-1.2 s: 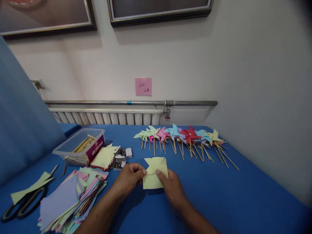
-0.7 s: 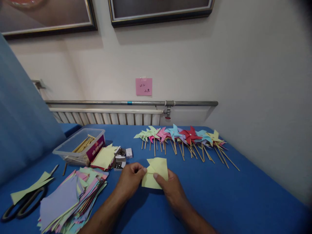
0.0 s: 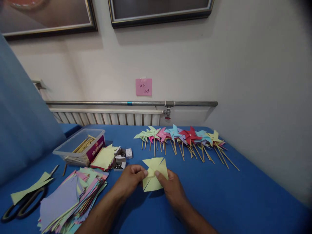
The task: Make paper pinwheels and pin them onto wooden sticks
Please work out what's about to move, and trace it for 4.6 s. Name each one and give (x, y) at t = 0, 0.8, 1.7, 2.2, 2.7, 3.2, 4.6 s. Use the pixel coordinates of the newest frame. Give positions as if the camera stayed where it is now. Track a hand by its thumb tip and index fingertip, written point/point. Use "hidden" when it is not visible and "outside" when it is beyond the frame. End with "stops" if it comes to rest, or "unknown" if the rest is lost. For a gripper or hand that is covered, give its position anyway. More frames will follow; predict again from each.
pale yellow paper pinwheel: (155, 174) (154, 174) (151, 183) (151, 173) (155, 175) (155, 175) (158, 177)
left hand: (152, 170)/(147, 178) (152, 171)/(147, 176) (147, 184)/(151, 177) (148, 174)/(147, 165) (155, 178)/(151, 168) (153, 175)/(150, 170) (149, 173)/(155, 176)
right hand: (153, 169)/(151, 169) (152, 170)/(150, 169) (150, 182)/(146, 185) (156, 169)/(149, 169) (153, 171)/(150, 169) (152, 172)/(151, 170) (153, 171)/(153, 174)

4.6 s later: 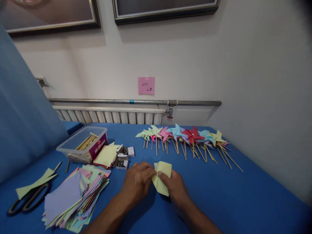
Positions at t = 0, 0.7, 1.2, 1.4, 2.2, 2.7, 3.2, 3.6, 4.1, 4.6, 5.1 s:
pale yellow paper pinwheel: (160, 175) (160, 175) (157, 174) (157, 175) (155, 178) (154, 179) (150, 167) (155, 167) (157, 167) stops
left hand: (151, 172)/(157, 175) (151, 171)/(153, 174) (148, 166)/(149, 171) (155, 174)/(150, 177) (158, 180)/(152, 177) (153, 180)/(152, 182) (151, 168)/(152, 167) (156, 168)/(155, 165) (159, 170)/(156, 167) (156, 171)/(154, 170) (156, 170)/(154, 171)
right hand: (156, 170)/(155, 173) (156, 168)/(154, 171) (154, 171)/(153, 170) (153, 174)/(152, 173) (153, 178)/(149, 174) (152, 179)/(147, 175) (158, 171)/(150, 163) (154, 168)/(152, 160) (155, 167)/(153, 160) unknown

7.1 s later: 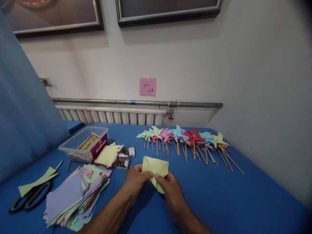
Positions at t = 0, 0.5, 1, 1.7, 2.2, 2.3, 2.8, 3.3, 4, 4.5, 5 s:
left hand: (154, 173)/(154, 174) (156, 173)/(156, 172) (148, 165)/(148, 168) (152, 171)/(156, 176) (152, 172)/(156, 177) (152, 172)/(156, 177) (155, 174)/(157, 176) (148, 167)/(152, 170) (157, 173)/(150, 177) (157, 171)/(149, 177) (155, 169)/(150, 175)
right hand: (154, 172)/(151, 166) (155, 172)/(153, 168) (155, 171)/(153, 169) (156, 172)/(154, 170) (156, 171)/(154, 171) (156, 171)/(154, 171) (156, 170)/(154, 172) (156, 170)/(154, 170) stops

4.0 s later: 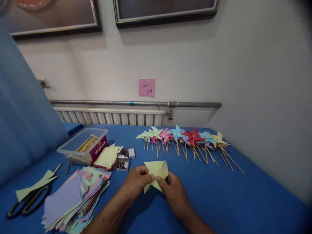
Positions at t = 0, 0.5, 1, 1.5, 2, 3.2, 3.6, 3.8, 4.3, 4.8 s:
pale yellow paper pinwheel: (156, 175) (155, 174) (155, 175) (153, 176) (152, 169) (157, 177) (160, 177) stops
left hand: (157, 175)/(151, 178) (158, 173)/(149, 179) (156, 170)/(150, 177) (157, 179)/(159, 176) (157, 168)/(159, 170) (148, 166)/(148, 171) (150, 171)/(154, 176) (151, 172)/(154, 177) (151, 172)/(156, 177) (151, 173)/(157, 176)

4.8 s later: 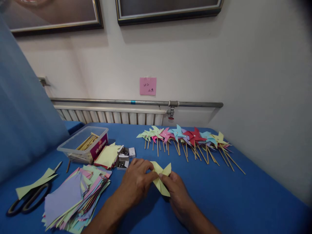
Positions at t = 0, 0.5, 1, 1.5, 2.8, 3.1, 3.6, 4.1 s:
left hand: (152, 173)/(158, 175) (153, 173)/(159, 175) (148, 163)/(147, 170) (159, 171)/(153, 178) (121, 163)/(120, 167) (121, 163)/(121, 165) (120, 163)/(119, 167) (120, 160)/(119, 163)

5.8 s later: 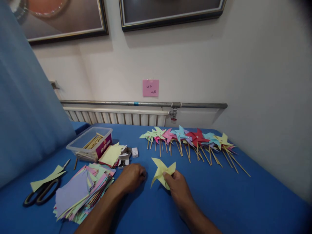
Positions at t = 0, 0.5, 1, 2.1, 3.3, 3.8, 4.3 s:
left hand: (140, 177)/(144, 180) (142, 177)/(145, 181) (142, 173)/(144, 178) (158, 174)/(161, 178) (156, 172)/(158, 178) (154, 174)/(157, 178) (154, 173)/(154, 171)

